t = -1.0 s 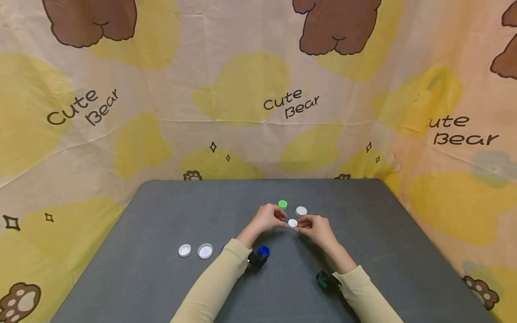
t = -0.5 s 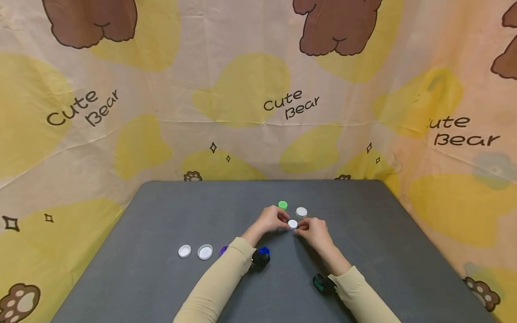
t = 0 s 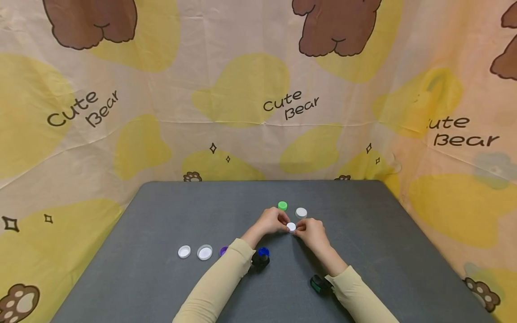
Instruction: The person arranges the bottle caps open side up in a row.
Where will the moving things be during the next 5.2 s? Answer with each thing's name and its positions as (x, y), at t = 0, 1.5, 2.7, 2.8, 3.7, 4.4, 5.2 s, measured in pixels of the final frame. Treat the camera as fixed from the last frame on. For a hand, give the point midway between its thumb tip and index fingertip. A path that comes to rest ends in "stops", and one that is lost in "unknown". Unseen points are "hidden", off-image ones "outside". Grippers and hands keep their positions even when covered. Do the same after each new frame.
small white bottle cap: (291, 227) (290, 225) (287, 231) (287, 231) (287, 235) stops
left hand: (287, 228) (287, 228) (284, 234) (283, 235) (283, 236) (284, 235) (284, 240)

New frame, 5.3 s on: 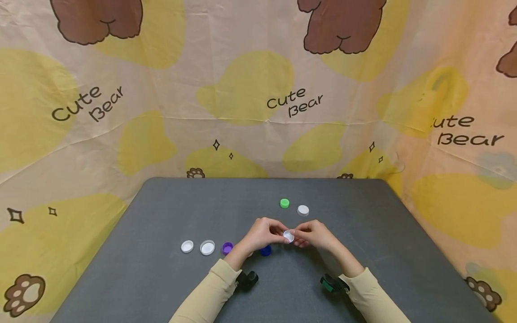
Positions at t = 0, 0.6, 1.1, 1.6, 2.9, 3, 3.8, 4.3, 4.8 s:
small white bottle cap: (288, 236) (290, 237) (286, 240) (284, 244) (284, 248) stops
left hand: (287, 238) (287, 240) (284, 242) (282, 247) (282, 249) (283, 249) (295, 238) (303, 229) (308, 226)
right hand: (289, 235) (289, 240) (286, 243) (284, 248) (287, 250) (288, 249) (308, 242) (320, 234) (317, 228)

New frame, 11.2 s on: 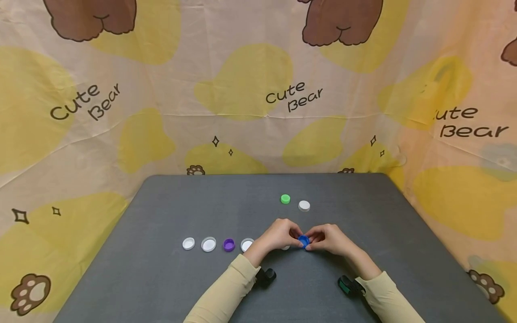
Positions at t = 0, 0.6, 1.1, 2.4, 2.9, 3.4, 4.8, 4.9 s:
left hand: (301, 242) (299, 243) (299, 243) (297, 205) (300, 206) stops
right hand: (303, 244) (302, 245) (303, 245) (312, 211) (306, 205) (303, 206) stops

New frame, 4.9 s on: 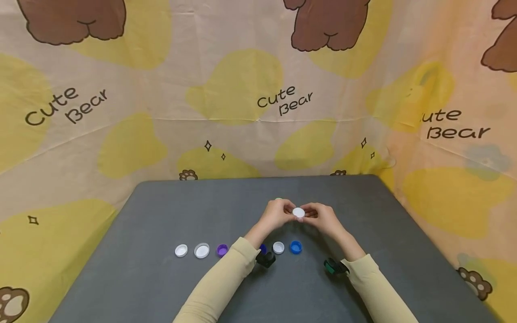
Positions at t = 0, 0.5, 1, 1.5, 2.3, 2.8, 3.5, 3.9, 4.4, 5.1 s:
white cap with translucent rim: (299, 213) (299, 219) (301, 226) (306, 232) (312, 234) (312, 235) (312, 235) (312, 236) (313, 236) (314, 243)
left hand: (294, 214) (295, 221) (297, 229) (301, 236) (307, 237) (310, 235) (310, 237) (310, 238) (310, 237) (310, 245)
right hand: (296, 215) (297, 222) (298, 229) (303, 234) (313, 233) (313, 234) (314, 234) (313, 236) (314, 239) (316, 248)

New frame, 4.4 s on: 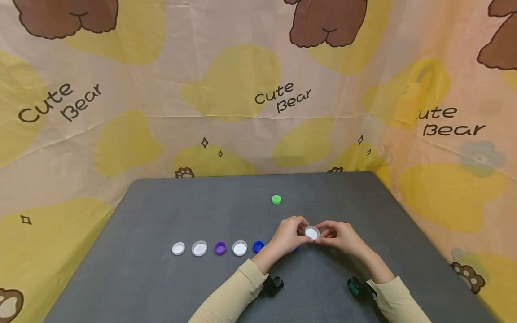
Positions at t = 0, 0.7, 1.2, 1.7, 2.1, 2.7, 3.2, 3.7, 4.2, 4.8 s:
white cap with translucent rim: (312, 233) (312, 240) stops
left hand: (309, 235) (309, 242) (307, 244) (306, 244) (306, 244) (307, 243) (299, 225) (287, 208) (277, 199) (270, 199)
right hand: (312, 236) (315, 245) (313, 247) (314, 247) (314, 247) (314, 246) (311, 232) (301, 213) (291, 203) (278, 200)

